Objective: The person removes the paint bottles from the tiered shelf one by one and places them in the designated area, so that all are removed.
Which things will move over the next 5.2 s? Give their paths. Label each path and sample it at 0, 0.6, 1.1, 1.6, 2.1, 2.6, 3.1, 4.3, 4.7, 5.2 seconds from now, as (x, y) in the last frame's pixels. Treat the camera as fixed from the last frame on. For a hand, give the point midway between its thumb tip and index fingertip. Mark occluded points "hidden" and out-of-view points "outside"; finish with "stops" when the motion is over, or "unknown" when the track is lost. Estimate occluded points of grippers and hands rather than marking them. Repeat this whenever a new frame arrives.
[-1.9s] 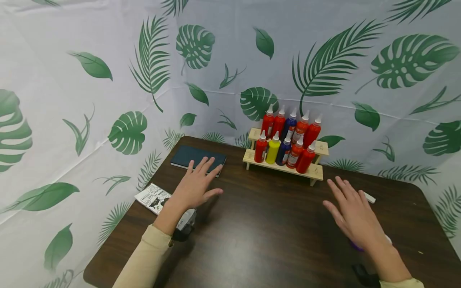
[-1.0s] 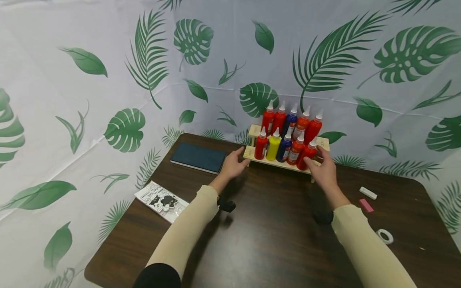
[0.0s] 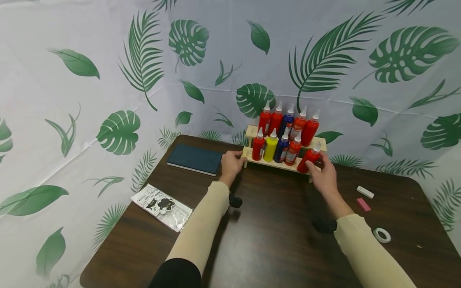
red paint bottle: (310, 159) (334, 181) (332, 187) stops
orange-red paint bottle: (293, 150) (293, 150) (293, 150) (293, 150) (293, 150) (293, 150) (294, 149) (334, 205) stops
right hand: (313, 155) (339, 178) (337, 184) (340, 181) (329, 151) (299, 148) (298, 146) (339, 202) (341, 201) (344, 199)

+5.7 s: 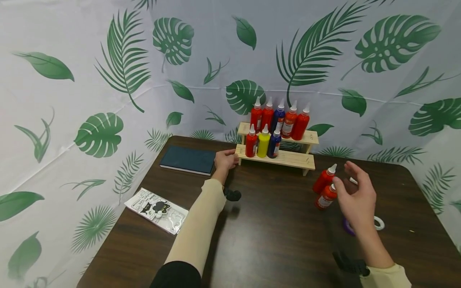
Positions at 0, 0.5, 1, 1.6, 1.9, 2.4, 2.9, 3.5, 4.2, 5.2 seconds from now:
dark blue paint bottle: (274, 142) (274, 142) (274, 142) (274, 144) (279, 148) (298, 185) (330, 218) (331, 215) (336, 213) (336, 213)
right hand: (342, 169) (288, 144) (279, 139) (279, 141) (283, 145) (304, 183) (337, 216) (339, 213) (302, 171) (267, 137)

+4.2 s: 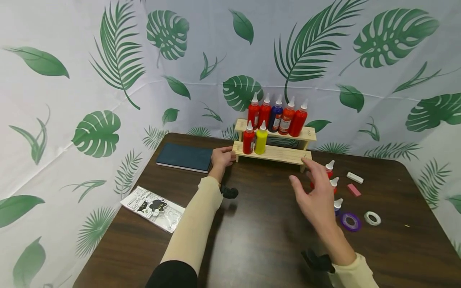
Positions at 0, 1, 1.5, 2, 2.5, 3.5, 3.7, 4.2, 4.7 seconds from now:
yellow paint bottle: (261, 138) (261, 140) (268, 147) (283, 190) (324, 230) (345, 234) (352, 232) stops
right hand: (299, 169) (265, 133) (272, 142) (287, 185) (326, 226) (342, 226) (355, 224) (320, 171) (261, 141)

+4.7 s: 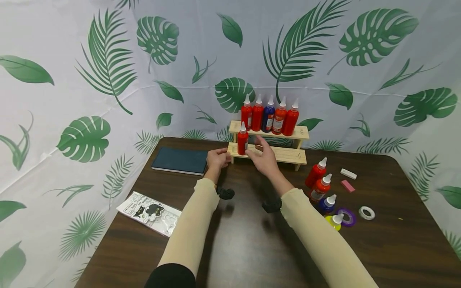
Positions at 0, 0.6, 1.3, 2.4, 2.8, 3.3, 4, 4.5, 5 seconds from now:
red paint bottle: (242, 139) (242, 139) (280, 151) (292, 170) stops
red paint bottle: (290, 119) (290, 119) (290, 119) (290, 119) (290, 119) (290, 119) (291, 120) (297, 122) (301, 142)
right hand: (254, 142) (243, 133) (283, 144) (296, 165) (301, 151) (301, 116) (296, 113) (303, 113) (308, 132)

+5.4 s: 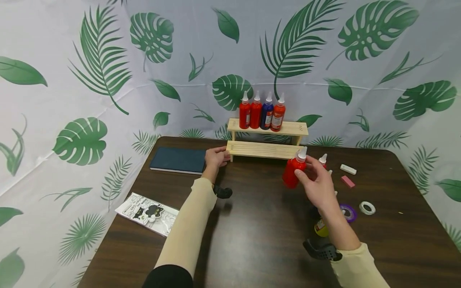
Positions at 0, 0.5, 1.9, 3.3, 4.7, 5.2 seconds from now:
red paint bottle: (295, 169) (294, 181) (299, 181) stops
orange-red paint bottle: (278, 114) (278, 114) (278, 114) (279, 114) (283, 185) (299, 198)
right hand: (302, 162) (298, 176) (305, 152) (283, 108) (288, 180) (301, 196)

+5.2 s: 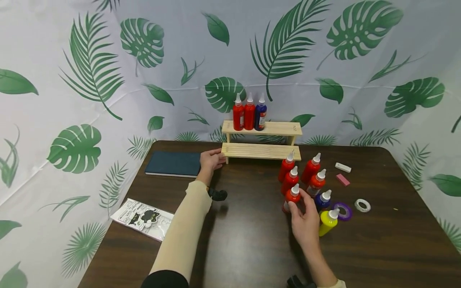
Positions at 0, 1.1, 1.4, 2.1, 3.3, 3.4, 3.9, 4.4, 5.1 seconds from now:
dark blue paint bottle: (260, 114) (260, 114) (260, 114) (260, 114) (265, 115) (265, 115) (267, 140) (274, 191) (295, 211)
right hand: (296, 196) (300, 184) (299, 163) (270, 112) (270, 109) (272, 108) (274, 134) (281, 187) (299, 207)

